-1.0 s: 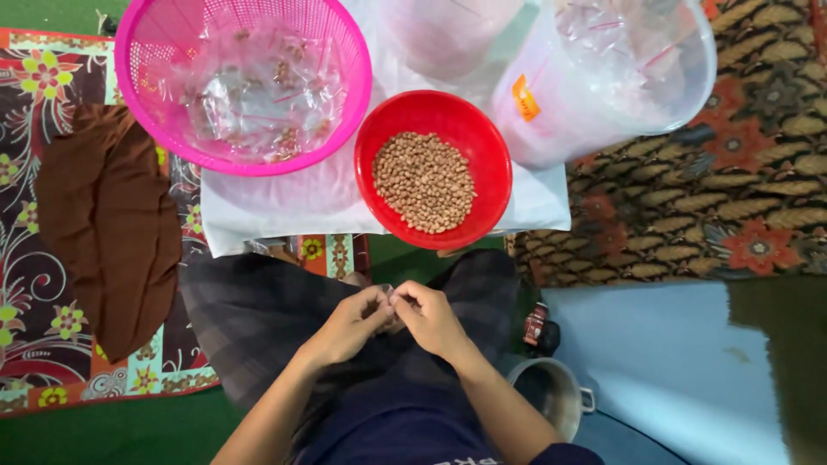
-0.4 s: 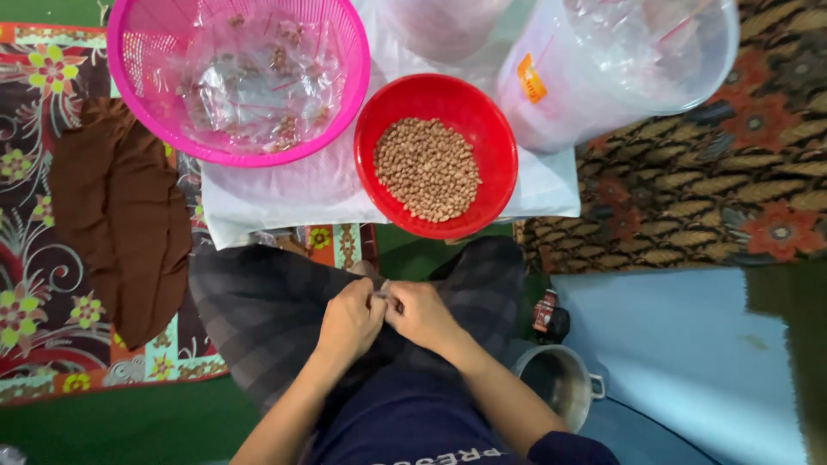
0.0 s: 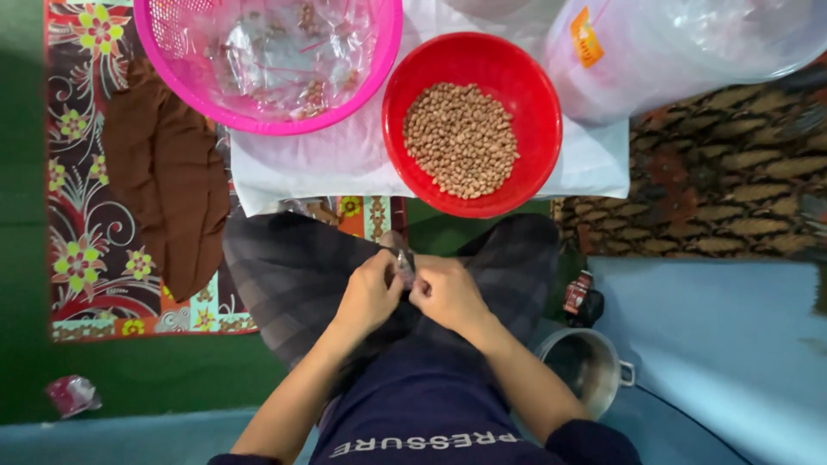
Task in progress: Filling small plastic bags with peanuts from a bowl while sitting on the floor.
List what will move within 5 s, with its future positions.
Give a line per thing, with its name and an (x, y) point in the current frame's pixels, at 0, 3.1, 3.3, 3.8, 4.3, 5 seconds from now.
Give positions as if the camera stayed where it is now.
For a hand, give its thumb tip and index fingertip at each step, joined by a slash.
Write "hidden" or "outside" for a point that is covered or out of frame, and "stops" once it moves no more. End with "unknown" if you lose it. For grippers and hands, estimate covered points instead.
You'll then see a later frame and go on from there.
left hand: (400, 280)/(397, 275) (399, 210)/(405, 197) (352, 128)/(354, 112) (366, 36)/(329, 33) unknown

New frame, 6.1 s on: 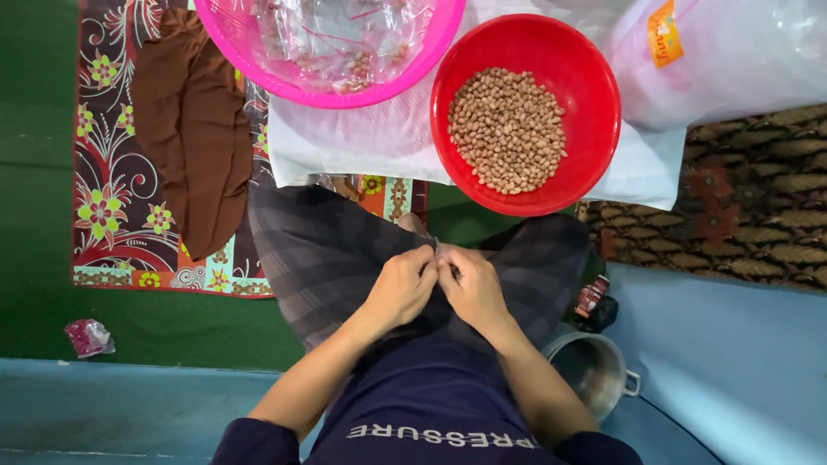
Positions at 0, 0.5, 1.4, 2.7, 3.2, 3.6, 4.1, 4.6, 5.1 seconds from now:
small clear zip bag: (437, 252) (434, 271) (512, 208) hidden hidden hidden hidden hidden hidden
small clear zip bag: hidden hidden hidden hidden hidden hidden (411, 217) (433, 261) (433, 249)
left hand: (434, 263)/(430, 275) (427, 269)/(424, 266) (420, 232)/(414, 231) (404, 233)/(402, 230) unknown
right hand: (438, 258)/(441, 269) (439, 273)/(453, 289) (562, 224)/(558, 214) (720, 163)/(736, 150) (484, 268)/(482, 259) (479, 271)/(475, 261) (450, 274)/(447, 234) (438, 258)/(438, 254) (432, 275)/(441, 274)

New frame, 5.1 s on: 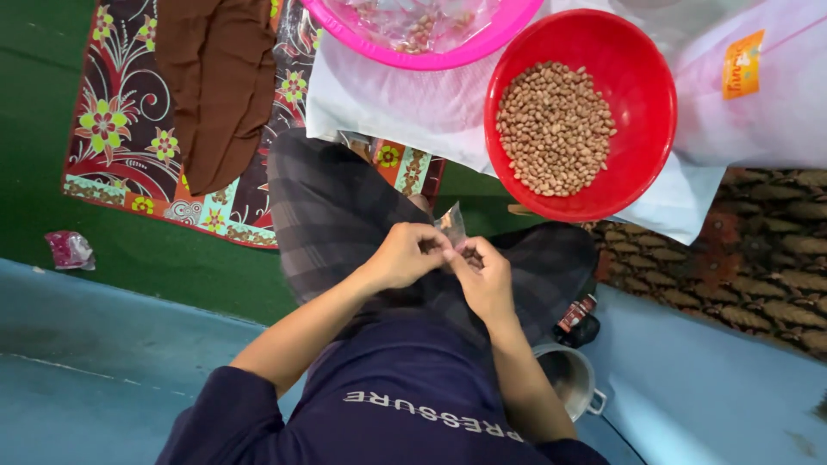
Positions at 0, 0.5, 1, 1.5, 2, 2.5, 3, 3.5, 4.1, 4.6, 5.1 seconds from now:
small clear zip bag: (451, 229) (456, 248) (452, 253) (485, 246) (506, 226) (628, 144) hidden hidden hidden hidden hidden
small clear zip bag: hidden hidden hidden hidden hidden hidden hidden hidden hidden (509, 62) (452, 234)
left hand: (445, 258)/(446, 254) (449, 256)/(444, 264) (444, 263)/(444, 252) (470, 259)/(471, 247) (434, 229)/(427, 220) (420, 214)/(418, 198) (419, 216)/(417, 201) (441, 203)/(438, 197) outside (505, 50)/(505, 59) (448, 247)/(449, 229)
right hand: (445, 255)/(454, 255) (454, 253)/(457, 264) (452, 266)/(456, 269) (496, 244)/(493, 227) (554, 242)/(551, 229) (670, 152)/(676, 135) outside (647, 250)/(644, 254) (496, 276)/(493, 264) (486, 274)/(497, 244) (456, 245)/(458, 239)

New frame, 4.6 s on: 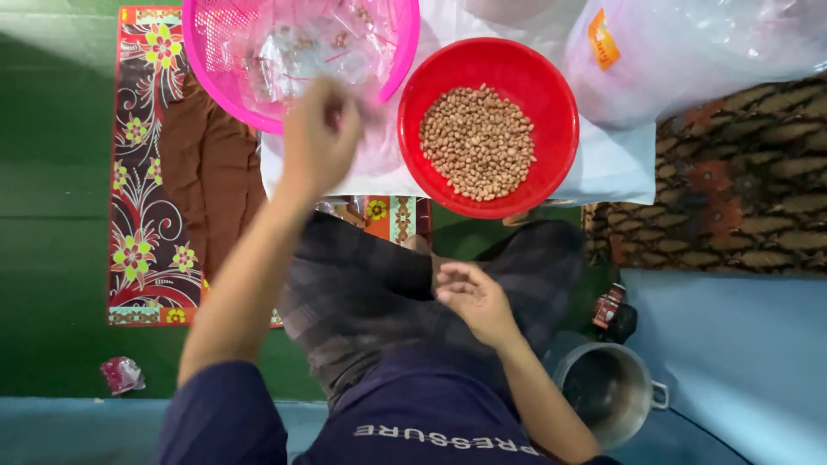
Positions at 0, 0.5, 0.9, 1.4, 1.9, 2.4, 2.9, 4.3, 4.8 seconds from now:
small clear zip bag: (363, 114) (398, 268) (393, 282) (385, 273) (395, 278) (410, 272) (402, 283) (501, 147) hidden
left hand: (356, 105)/(358, 112) (393, 281)/(390, 265) (387, 290)/(374, 287) (378, 283)/(372, 279) (378, 283)/(381, 280) (400, 291)/(397, 292) (400, 293)/(396, 286) (390, 272)/(385, 266) (389, 271)/(385, 265)
right hand: (440, 297)/(445, 266) (408, 278)/(410, 271) (404, 280)/(401, 272) (400, 281)/(398, 274) (411, 264)/(423, 257) (410, 283)/(407, 284) (402, 290)/(420, 300) (524, 139)/(530, 127) (740, 88)/(738, 92)

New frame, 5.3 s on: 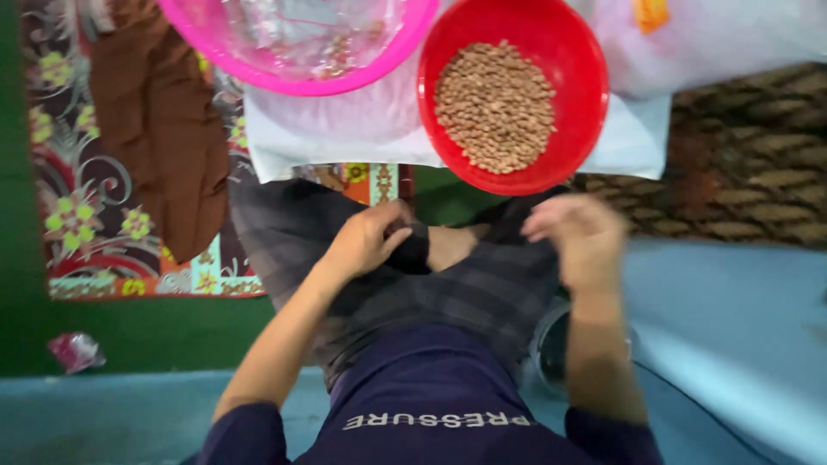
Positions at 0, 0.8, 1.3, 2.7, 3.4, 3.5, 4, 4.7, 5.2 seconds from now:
small clear zip bag: hidden hidden hidden (423, 249) (423, 255) (421, 252) (430, 260) (565, 123) (629, 108)
left hand: (408, 234)/(405, 223) (346, 5)/outside (354, 15)/(354, 12) (426, 269)/(420, 272) (416, 267)/(410, 264) (419, 273)/(415, 263) (419, 265)/(421, 252) (410, 239)/(404, 223) (412, 238)/(403, 218)
right hand: (547, 215)/(548, 214) (452, 280)/(445, 273) (452, 273)/(444, 260) (427, 256)/(424, 259) (423, 263)/(440, 274) (423, 268)/(439, 276) (447, 251)/(440, 244) (605, 137)/(600, 122) (693, 92)/(698, 79)

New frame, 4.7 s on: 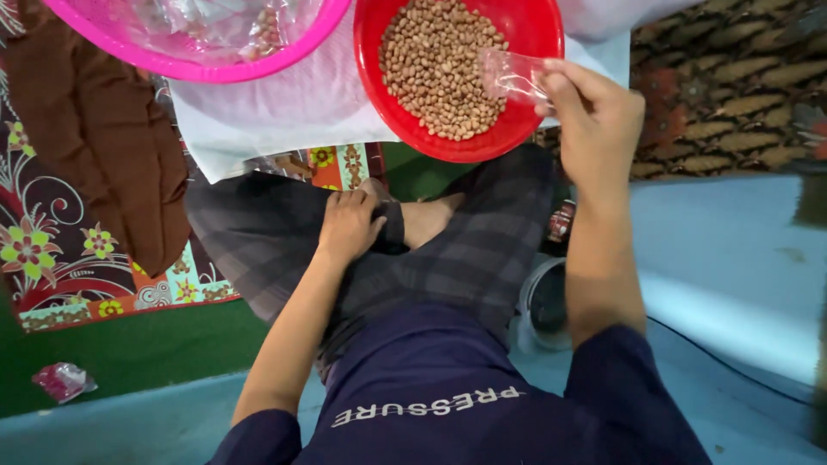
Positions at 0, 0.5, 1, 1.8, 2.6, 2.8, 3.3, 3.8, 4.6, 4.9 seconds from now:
small clear zip bag: (514, 76) (578, 51) hidden hidden hidden hidden hidden hidden hidden hidden
small clear zip bag: hidden hidden hidden hidden hidden hidden (356, 257) (393, 201) (398, 225) (379, 215)
left hand: (378, 219)/(370, 203) (381, 218)/(370, 197) (374, 221)/(368, 192) (175, 38)/(176, 35) (130, 41)/(109, 42) (110, 40)/(110, 30) (353, 269)/(337, 249) (381, 224)/(363, 185) (390, 238)/(390, 237) (392, 243)/(389, 239)
right hand: (557, 86)/(550, 70) (642, 25)/(647, 10) (763, 30)/(790, 26) (443, 224)/(443, 215) (423, 236)/(419, 226) (420, 238)/(416, 227) (376, 289)/(369, 238) (410, 208)/(409, 195) (396, 226)/(409, 214) (388, 241)/(397, 234)

